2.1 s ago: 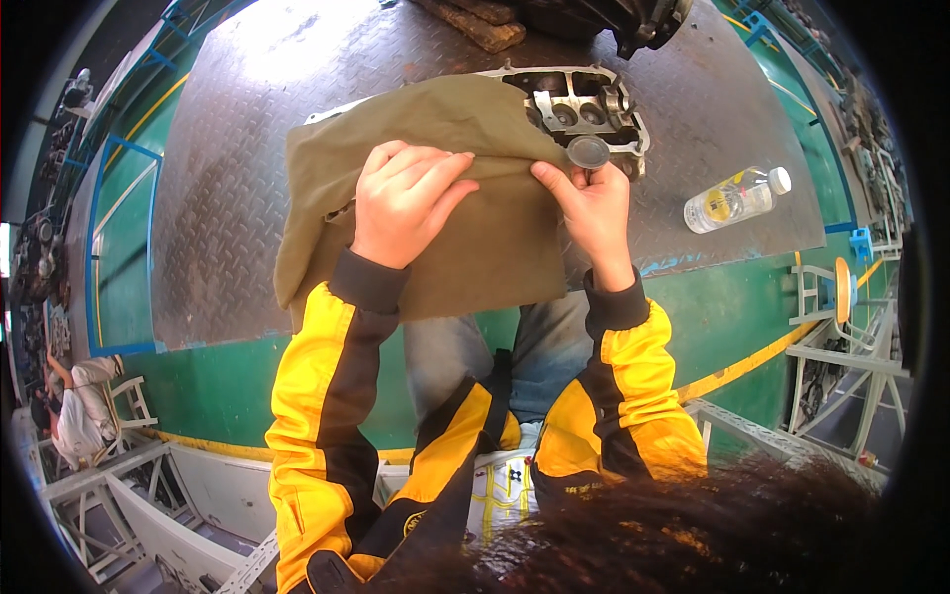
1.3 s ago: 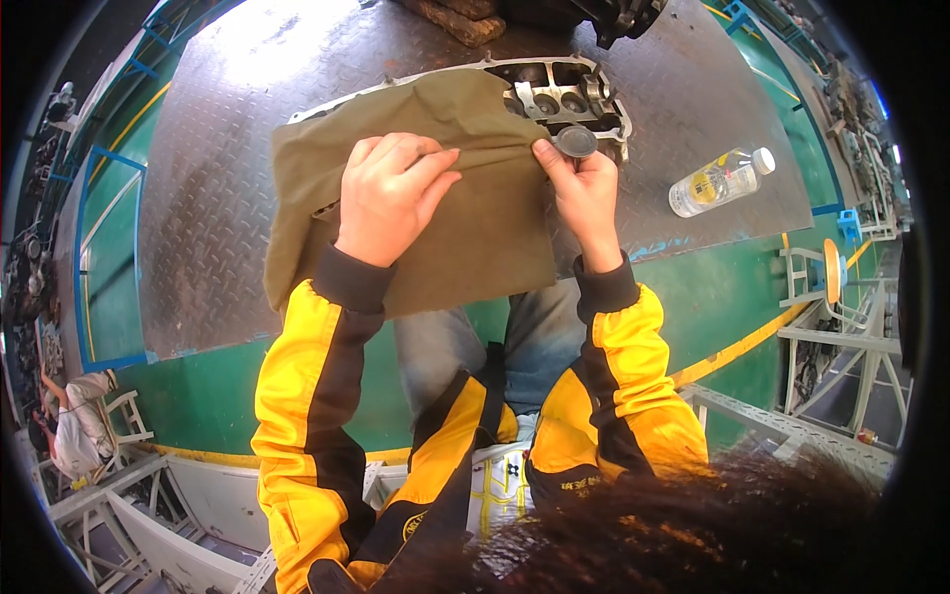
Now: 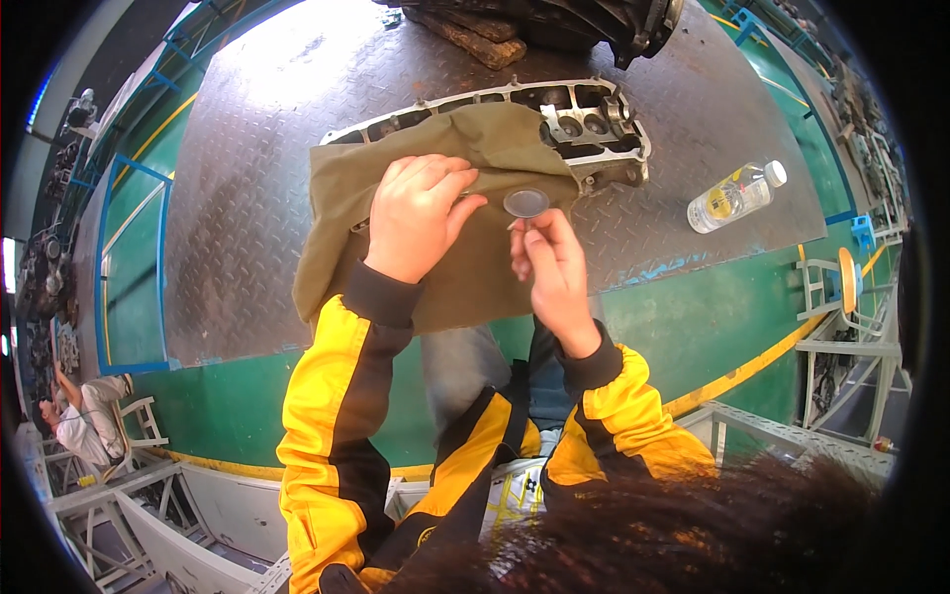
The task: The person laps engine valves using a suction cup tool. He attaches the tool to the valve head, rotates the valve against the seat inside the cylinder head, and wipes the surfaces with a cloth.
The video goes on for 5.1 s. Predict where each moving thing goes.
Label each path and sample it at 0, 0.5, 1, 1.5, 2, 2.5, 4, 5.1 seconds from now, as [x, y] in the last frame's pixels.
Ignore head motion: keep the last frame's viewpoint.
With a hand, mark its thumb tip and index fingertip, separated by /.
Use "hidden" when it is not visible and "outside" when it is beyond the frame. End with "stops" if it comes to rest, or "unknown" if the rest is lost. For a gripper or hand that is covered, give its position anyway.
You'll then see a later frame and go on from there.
olive green cloth: [475, 235] [472, 236] [471, 238] [466, 251] [466, 256] [462, 255] stops
metal engine valve: [525, 205] [511, 203] [514, 214] [525, 236] [514, 223] [488, 203] stops
right hand: [528, 235]/[517, 230] [517, 241]/[499, 253] [502, 246]/[488, 251] [501, 250]/[486, 254] [503, 248]/[488, 258] [507, 259]/[491, 266] [497, 246]/[483, 257] [496, 252]/[481, 261]

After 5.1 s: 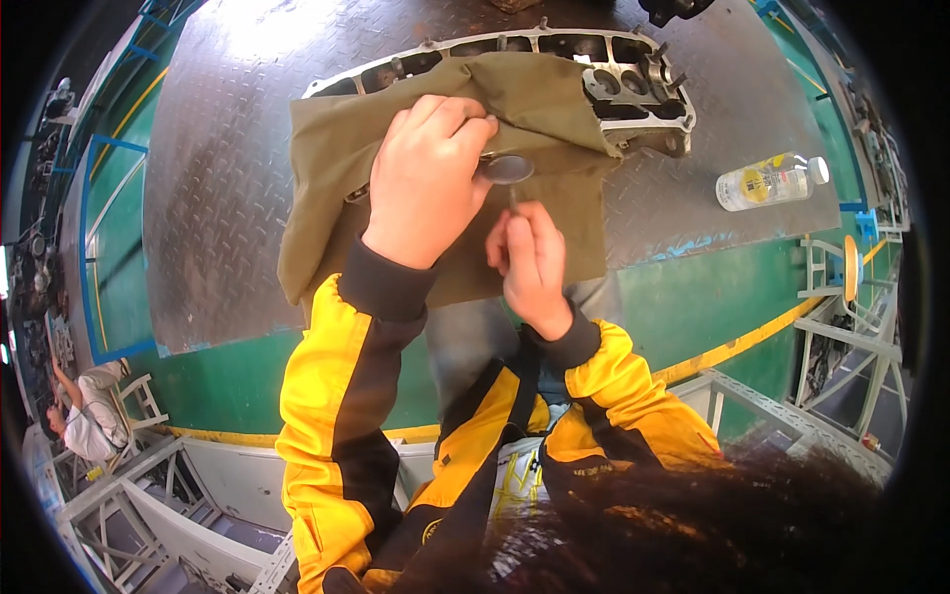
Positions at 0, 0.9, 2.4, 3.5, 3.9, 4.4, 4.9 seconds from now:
olive green cloth: [475, 233] [486, 224] [484, 229] [483, 228] [489, 225] stops
metal engine valve: [509, 172] [535, 179] [522, 172] [516, 163] [575, 231] [534, 164] [541, 161]
right hand: [520, 225]/[501, 232] [542, 234]/[522, 243] [536, 228]/[521, 234] [531, 220]/[515, 225] [539, 223]/[520, 228] [541, 221]/[521, 224] [550, 237]/[534, 244]

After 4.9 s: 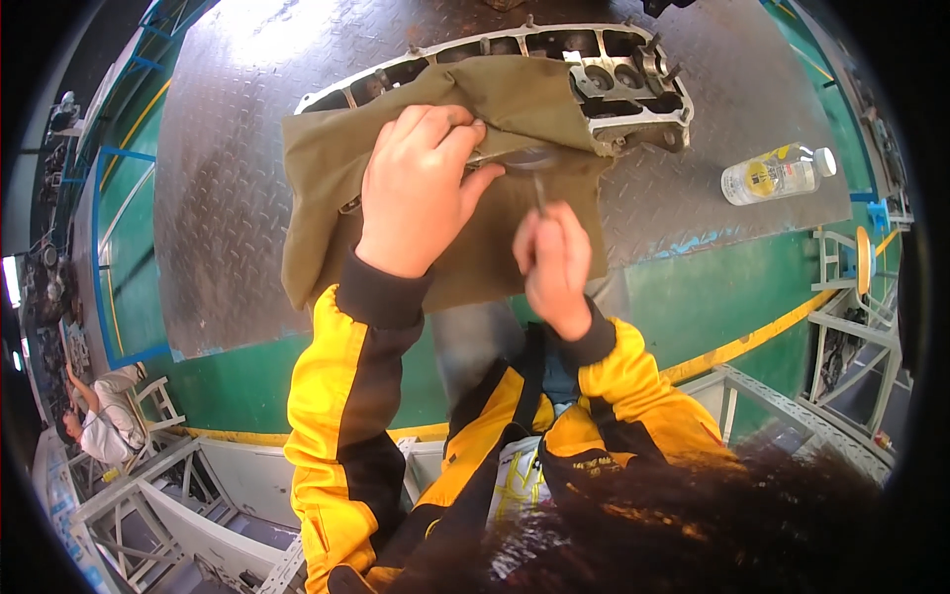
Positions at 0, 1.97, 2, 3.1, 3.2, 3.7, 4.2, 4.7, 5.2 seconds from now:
metal engine valve: [533, 163] [523, 168] [537, 182] [533, 176] [592, 242] [510, 164] [531, 171] [577, 215] [527, 172]
right hand: [544, 240]/[529, 247] [546, 253]/[528, 259] [551, 253]/[532, 261] [544, 238]/[527, 246] [542, 232]/[524, 242] [530, 224]/[515, 229] [541, 236]/[525, 246] [534, 228]/[521, 238] [538, 222]/[526, 238]

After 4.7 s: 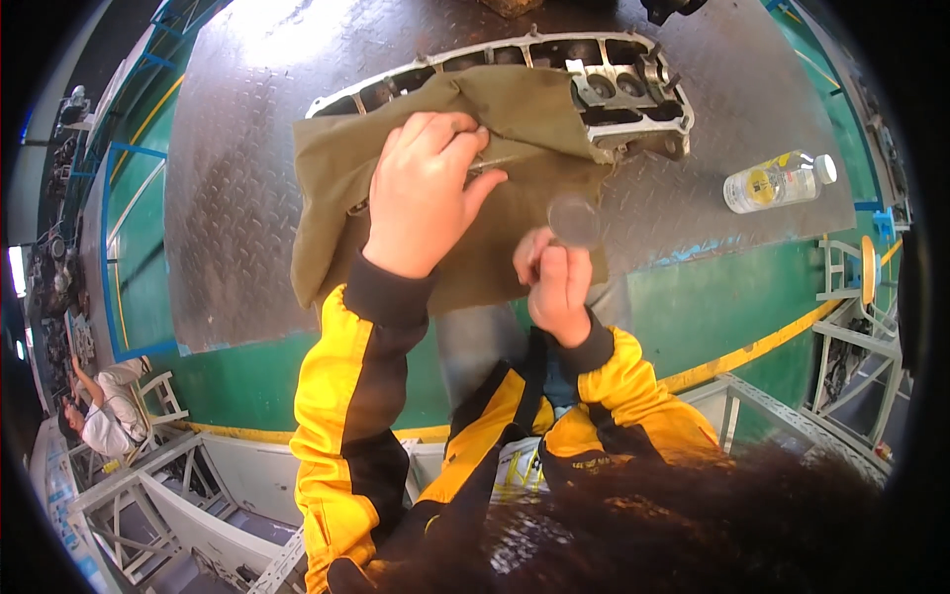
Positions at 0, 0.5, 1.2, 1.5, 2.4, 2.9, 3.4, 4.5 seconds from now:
metal engine valve: [573, 221] [525, 180] [527, 181] [549, 207] [558, 216] [546, 201] [526, 175] [519, 171]

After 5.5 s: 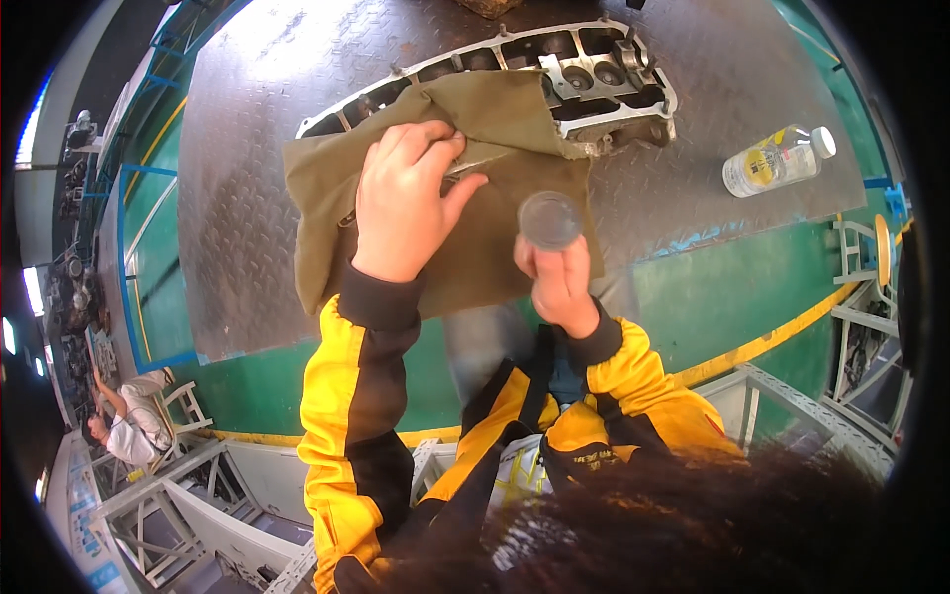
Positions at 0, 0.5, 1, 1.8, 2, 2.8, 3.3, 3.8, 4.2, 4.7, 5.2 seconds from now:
olive green cloth: [475, 227] [480, 229] [479, 226] [477, 226] [478, 226] [476, 231] [472, 181] [447, 200] [439, 202] [418, 197] [419, 181]
metal engine valve: [549, 221] [514, 177] [519, 176] [507, 179] [513, 183] [512, 184] [621, 186] [620, 130] [612, 125] [594, 125] [589, 127]
left hand: [472, 178]/[460, 145] [474, 180]/[463, 145] [466, 183]/[464, 149] [469, 180]/[461, 145] [474, 184]/[460, 149] [474, 180]/[463, 144] [463, 194]/[449, 154] [301, 242]/[297, 222] [308, 247]/[318, 252] [270, 254]/[278, 259] [479, 242]/[476, 205]
right hand: [531, 229]/[523, 243] [529, 229]/[521, 242] [529, 228]/[519, 241] [526, 227]/[518, 243] [530, 228]/[527, 250] [519, 228]/[511, 241] [585, 228]/[588, 223] [563, 174]/[589, 146] [560, 157]/[585, 148] [548, 146]/[570, 143] [541, 145]/[575, 156]

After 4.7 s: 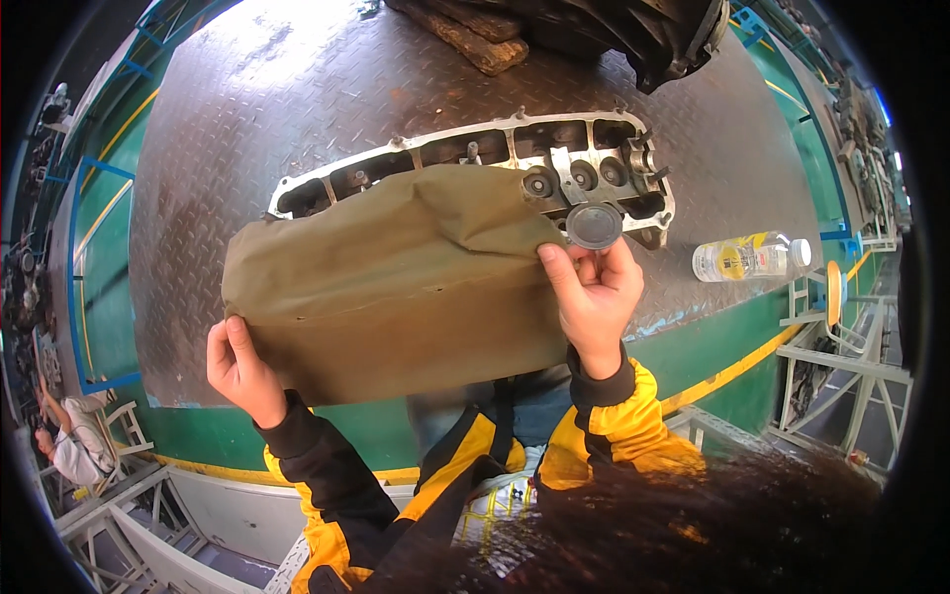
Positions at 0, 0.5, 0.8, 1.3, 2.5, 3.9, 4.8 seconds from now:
olive green cloth: [404, 285] [407, 270] [412, 266] [416, 264] [437, 233] [416, 213] [434, 208]
metal engine valve: [594, 227] [588, 228] [587, 226] [582, 225] [527, 287] [496, 297] [604, 249]
left hand: [235, 319]/[242, 324] [465, 339]/[470, 309] [461, 331]/[462, 293] [451, 325]/[461, 286] [457, 277]/[459, 259] [456, 274]/[462, 258] [463, 272]/[468, 257]
right hand: [544, 245]/[566, 242] [537, 241]/[569, 254] [538, 242]/[567, 252] [536, 242]/[567, 252] [540, 318]/[523, 316] [499, 330]/[488, 327] [548, 252]/[585, 255]

